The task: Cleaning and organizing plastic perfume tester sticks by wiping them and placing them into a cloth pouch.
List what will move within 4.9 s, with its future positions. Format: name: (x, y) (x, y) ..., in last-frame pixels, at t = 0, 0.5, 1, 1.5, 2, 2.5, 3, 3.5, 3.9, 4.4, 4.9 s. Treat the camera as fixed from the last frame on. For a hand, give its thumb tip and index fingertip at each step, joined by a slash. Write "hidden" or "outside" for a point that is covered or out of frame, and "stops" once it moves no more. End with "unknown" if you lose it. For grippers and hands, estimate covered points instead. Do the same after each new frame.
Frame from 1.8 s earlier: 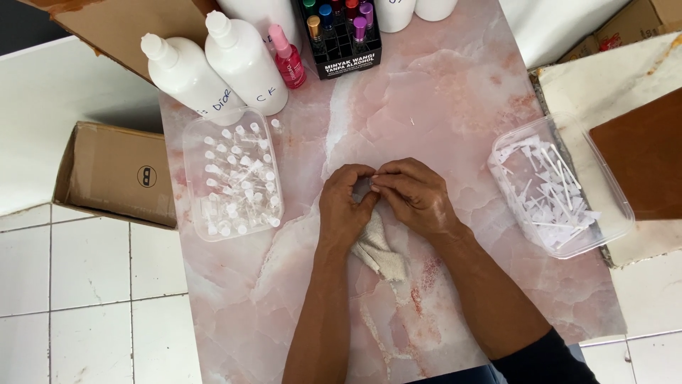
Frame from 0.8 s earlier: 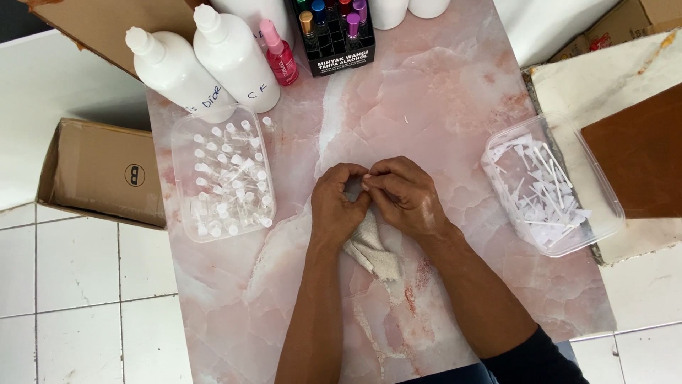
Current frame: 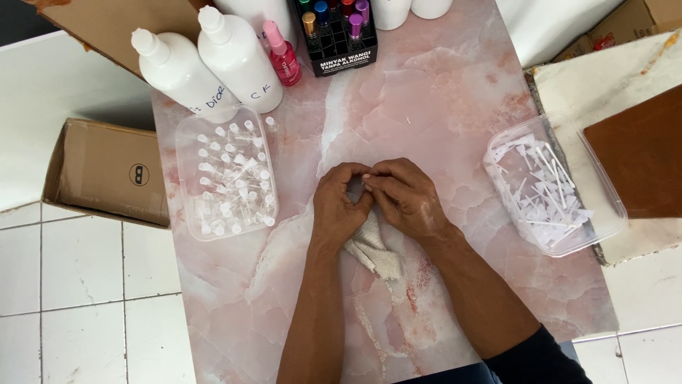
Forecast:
small clear tester vial with white cap: (364, 179) (365, 178) (369, 179) (347, 186) (188, 225) (194, 219) (203, 225) (212, 222) hidden hidden hidden
left hand: (369, 186)/(371, 173) (370, 185)/(367, 173) (376, 186)/(372, 168) (294, 204)/(297, 193) (155, 217)/(158, 195) (179, 206)/(178, 182) (180, 206)/(180, 182) (180, 208)/(181, 186) (162, 224)/(155, 208) (344, 231)/(352, 221) (351, 217)/(365, 206)
right hand: (369, 179)/(362, 181) (367, 178)/(366, 180) (369, 175)/(370, 181) (344, 186)/(354, 193) (196, 222)/(186, 224) (198, 223)/(201, 224) (208, 230)/(209, 233) (218, 227)/(210, 232) (265, 234)/(256, 240) (351, 233)/(354, 241) (350, 226)/(355, 230)

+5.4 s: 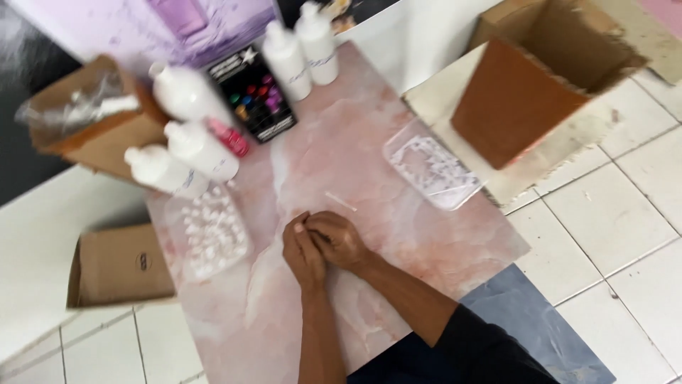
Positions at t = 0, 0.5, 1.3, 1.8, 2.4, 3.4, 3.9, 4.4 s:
small clear tester vial: hidden hidden hidden hidden hidden (355, 157) (281, 208) (277, 200)
left hand: (296, 227)/(307, 216) (414, 145)/(425, 136) (588, 5)/(538, 61) (581, 23)/(538, 54) outside/(561, 45) (360, 163)/(349, 135) (288, 212)/(280, 200) (285, 201)/(279, 193)
right hand: (307, 230)/(301, 228) (480, 107)/(477, 107) (486, 99)/(492, 105) (472, 106)/(482, 114) (499, 101)/(501, 101) (359, 153)/(345, 147) (301, 216)/(298, 209) (306, 209)/(306, 203)

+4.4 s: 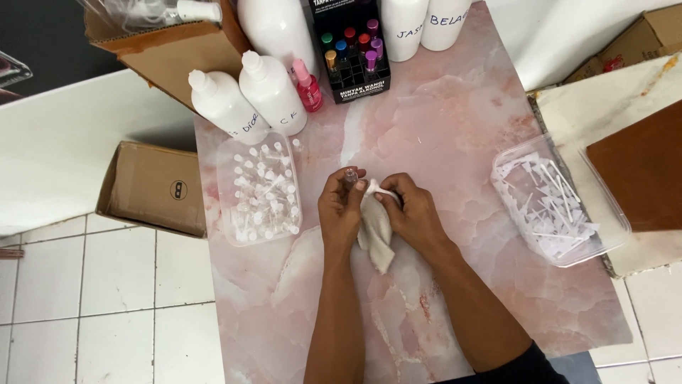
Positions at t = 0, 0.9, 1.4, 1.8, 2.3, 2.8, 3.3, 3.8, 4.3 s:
off-white cloth: (376, 226) (382, 230) (392, 233) (396, 227) (376, 194) (374, 193) (378, 173) (401, 170) (391, 173)
small clear tester vial: (351, 176) (350, 173) (346, 172) (344, 173) (338, 173) (339, 173) (344, 176) (380, 182) hidden
left hand: (360, 181)/(355, 168) (357, 178)/(351, 164) (353, 176)/(348, 163) (349, 177)/(346, 165) (347, 177)/(342, 166) (346, 177)/(341, 165) (353, 177)/(342, 165) (387, 186)/(378, 167) (385, 194)/(393, 180)
right hand: (379, 196)/(382, 189) (384, 218)/(388, 216) (394, 238)/(385, 230) (424, 240)/(403, 226) (395, 194)/(399, 179) (384, 200)/(376, 185) (404, 168)/(408, 175) (418, 160)/(417, 165) (385, 183)/(385, 178)

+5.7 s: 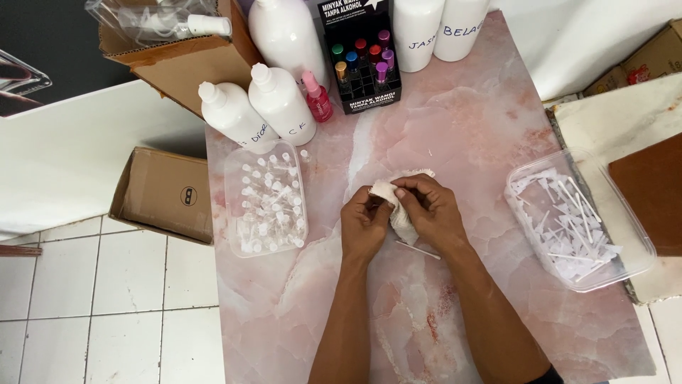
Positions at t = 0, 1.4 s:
off-white cloth: (397, 203) (383, 195)
left hand: (393, 200)/(392, 195) (373, 193)/(366, 177)

